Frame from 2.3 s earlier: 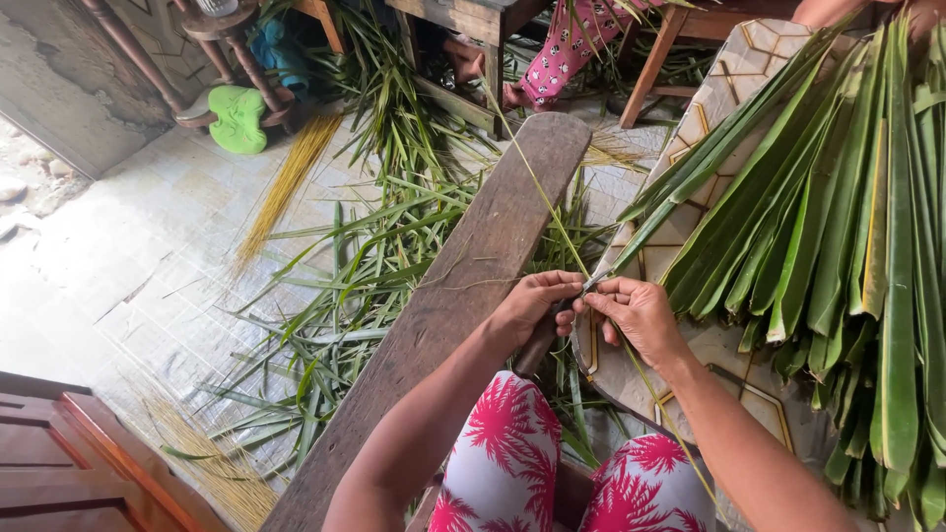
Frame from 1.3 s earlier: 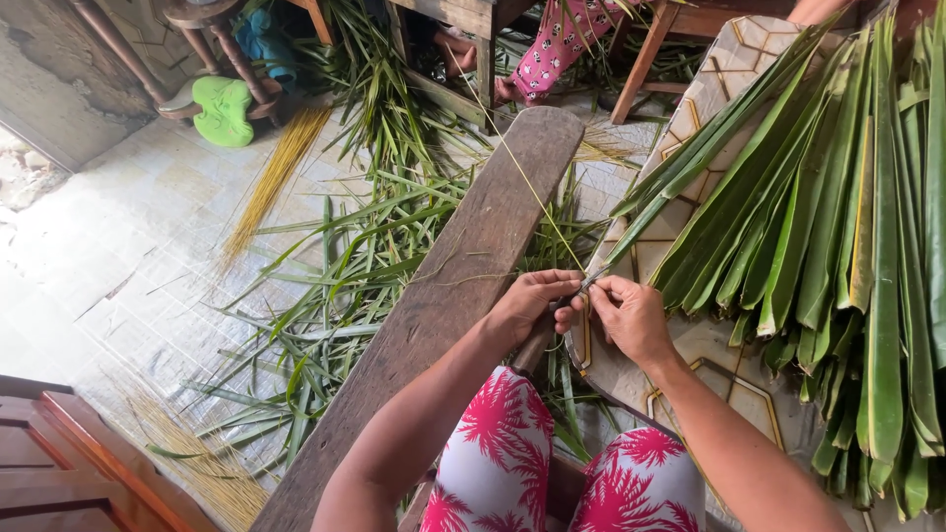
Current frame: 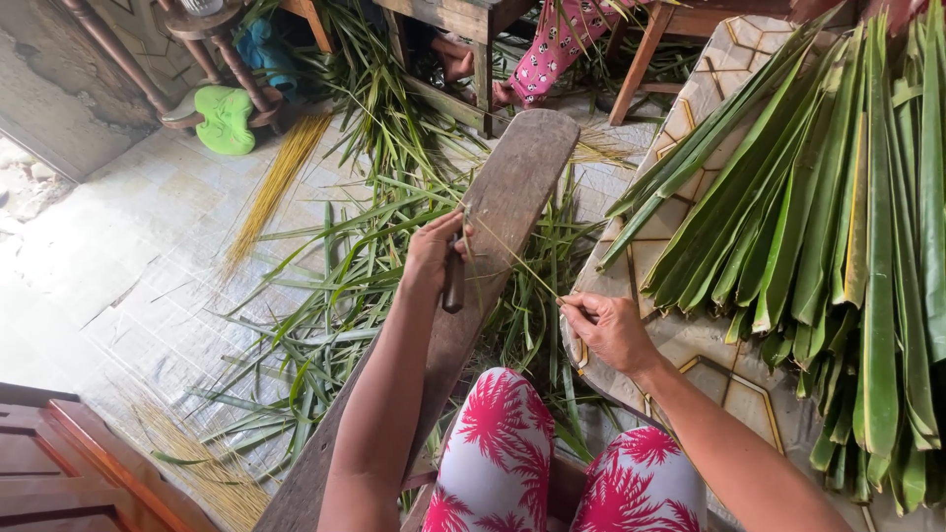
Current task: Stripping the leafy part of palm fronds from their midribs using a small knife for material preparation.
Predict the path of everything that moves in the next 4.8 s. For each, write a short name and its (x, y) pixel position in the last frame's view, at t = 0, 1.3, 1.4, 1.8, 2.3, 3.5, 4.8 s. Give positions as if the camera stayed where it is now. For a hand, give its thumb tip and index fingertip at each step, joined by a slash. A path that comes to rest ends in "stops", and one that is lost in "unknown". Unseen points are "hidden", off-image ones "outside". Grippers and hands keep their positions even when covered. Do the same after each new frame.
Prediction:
small wooden-handled knife: (457, 260) (540, 307) (540, 307) (535, 305) (498, 278) (530, 302) (517, 300)
thin yellow-green palm midrib: (467, 217) (519, 174) (503, 172) (503, 166) (487, 185) (504, 172) (567, 244)
left hand: (461, 217)/(461, 210) (566, 276)/(569, 269) (566, 276)/(572, 269) (563, 272)/(571, 267) (513, 240)/(519, 231) (556, 270)/(564, 262) (545, 265)/(552, 258)
right hand: (562, 312)/(553, 304) (586, 288)/(580, 282) (582, 289)/(577, 282) (585, 289)/(579, 283) (575, 300)/(570, 291) (579, 293)/(578, 282) (588, 282)/(581, 279)

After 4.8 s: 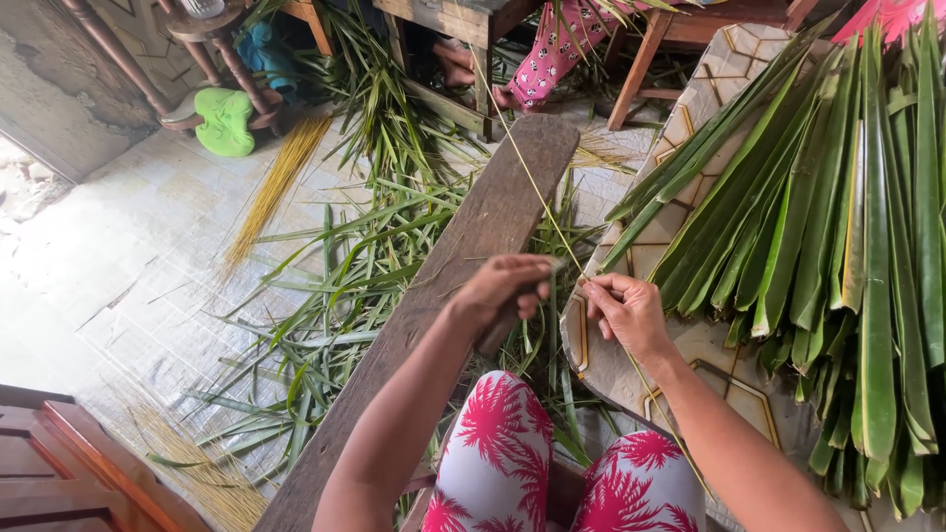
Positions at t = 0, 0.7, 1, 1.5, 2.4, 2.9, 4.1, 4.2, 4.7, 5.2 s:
small wooden-handled knife: (517, 304) (540, 307) (535, 304) (512, 284) (527, 303) (530, 306) (531, 293) (531, 293) (531, 299) (535, 301)
thin yellow-green palm midrib: (568, 248) (569, 266) (558, 256) (533, 232) (543, 236) (537, 220) (600, 259) (599, 260) (596, 258) (585, 255)
left hand: (545, 269)/(552, 262) (563, 274)/(568, 271) (556, 270)/(562, 266) (519, 241)/(524, 232) (554, 273)/(565, 263) (557, 276)/(565, 272) (555, 271)/(563, 270) (558, 273)/(564, 272) (565, 279)/(562, 283) (563, 262)/(574, 274)

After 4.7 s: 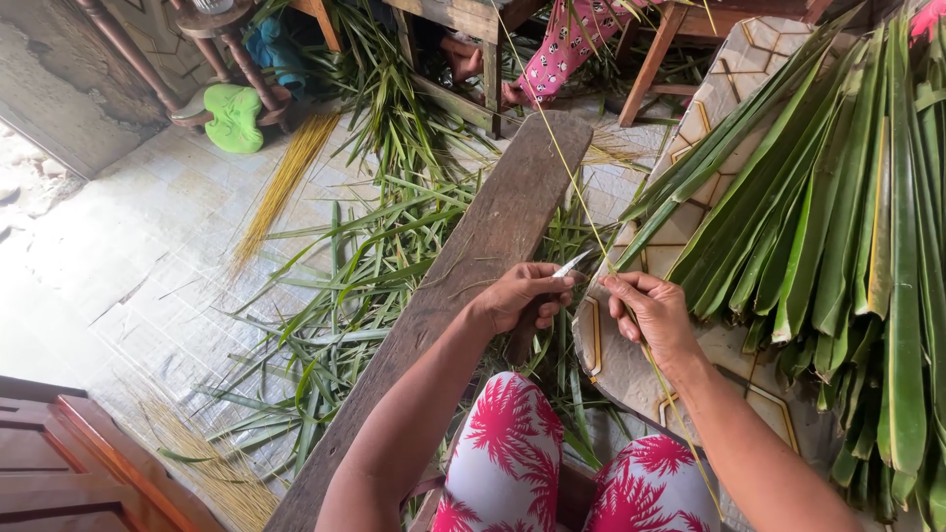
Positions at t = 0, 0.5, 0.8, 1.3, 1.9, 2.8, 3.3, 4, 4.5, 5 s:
small wooden-handled knife: (540, 300) (544, 302) (547, 305) (548, 305) (541, 297) (556, 316) (541, 308) (496, 279) (423, 244) (551, 302)
thin yellow-green palm midrib: (606, 259) (595, 255) (591, 258) (590, 256) (574, 247) (560, 225) (519, 193) (495, 194) (432, 198) (557, 195)
left hand: (575, 280)/(571, 284) (572, 262)/(584, 274) (573, 269)/(590, 268) (574, 272)/(588, 270) (559, 263)/(570, 248) (581, 287)/(590, 274) (569, 285)/(577, 276) (520, 243)/(524, 234) (423, 211)/(426, 204) (572, 277)/(586, 270)
right hand: (608, 277)/(605, 282) (602, 281)/(599, 286) (597, 284)/(595, 286) (598, 284)/(595, 285) (590, 290)/(587, 296) (597, 287)/(594, 289) (590, 295)/(587, 297) (581, 302)/(579, 302) (576, 317)/(572, 314) (606, 288)/(597, 287)

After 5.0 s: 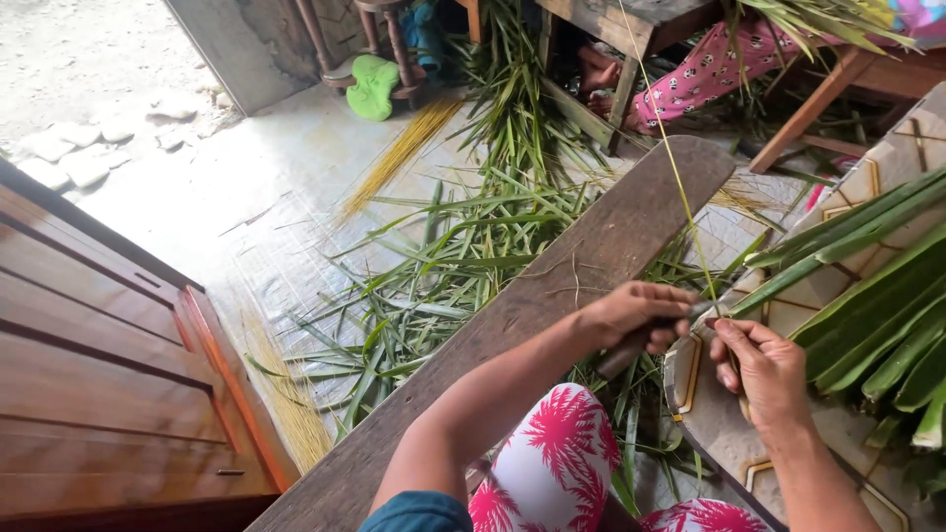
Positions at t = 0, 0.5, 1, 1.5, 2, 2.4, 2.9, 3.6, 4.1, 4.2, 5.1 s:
small wooden-handled knife: (653, 331) (659, 340) (651, 346) (649, 348) (606, 294) (547, 252) (644, 340) (561, 259) (644, 339) (639, 335) (531, 239)
thin yellow-green palm midrib: (692, 225) (680, 228) (677, 212) (666, 196) (619, 195) (604, 193) (658, 193) (589, 214) (641, 184) (637, 180) (556, 196)
left hand: (685, 311)/(702, 309) (691, 322)/(708, 316) (687, 323)/(704, 312) (687, 324)/(702, 315) (627, 263)/(634, 251) (554, 213)/(557, 200) (684, 320)/(696, 312) (576, 221)/(581, 210) (684, 323)/(696, 316) (679, 317)/(692, 311) (535, 199)/(540, 188)
right hand: (720, 333)/(710, 329) (713, 332)/(707, 335) (711, 330)/(704, 330) (706, 332)/(696, 328) (687, 345)/(679, 336) (683, 348)/(675, 339) (700, 335)/(695, 329) (681, 349)/(675, 338) (699, 338)/(697, 329) (698, 334)/(695, 326) (680, 354)/(675, 342)

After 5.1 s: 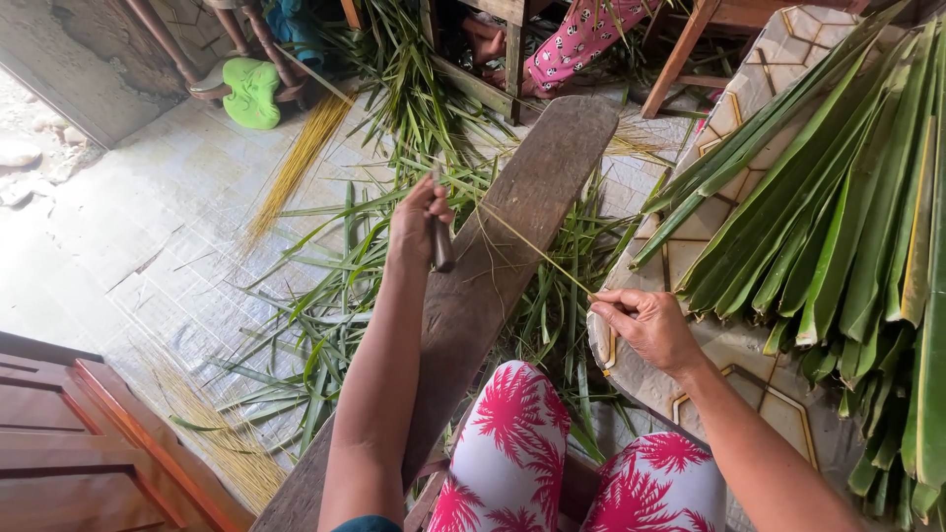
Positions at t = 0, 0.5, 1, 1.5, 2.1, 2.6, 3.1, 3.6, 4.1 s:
small wooden-handled knife: (439, 226) (566, 301) (538, 279) (476, 242) (483, 258) (537, 281) (474, 246) (400, 226) (431, 229)
thin yellow-green palm midrib: (449, 179) (528, 151) (519, 159) (490, 186) (526, 164) (520, 162) (489, 190) (535, 261) (480, 231)
left hand: (433, 185)/(436, 173) (594, 275)/(605, 266) (563, 243)/(570, 234) (485, 201)/(489, 191) (504, 213)/(511, 206) (560, 248)/(570, 237) (483, 204)/(490, 191) (392, 192)/(389, 183) (424, 183)/(427, 187)
right hand: (597, 310)/(591, 299) (619, 284)/(616, 274) (609, 289)/(606, 277) (599, 300)/(598, 287) (614, 286)/(612, 280) (612, 290)/(610, 284) (608, 304)/(602, 296) (731, 394)/(709, 378) unknown

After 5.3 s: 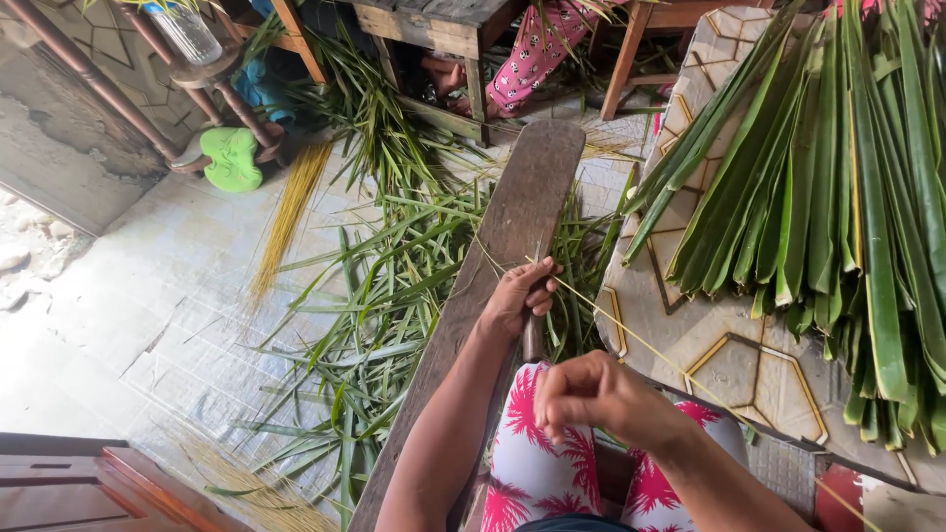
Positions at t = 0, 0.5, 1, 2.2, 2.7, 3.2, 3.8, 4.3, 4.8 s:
small wooden-handled knife: (534, 303) (533, 310) (534, 309) (515, 320) (488, 300) (544, 316) (557, 318) stops
thin yellow-green palm midrib: (658, 355) (657, 383) (662, 384) (714, 353) (688, 368) (649, 378) (634, 359) stops
left hand: (551, 258)/(560, 267) (558, 265)/(565, 276) (556, 265)/(564, 275) (530, 286)/(540, 288) (498, 255)/(505, 257) (565, 286)/(575, 284) (577, 288)/(582, 281) stops

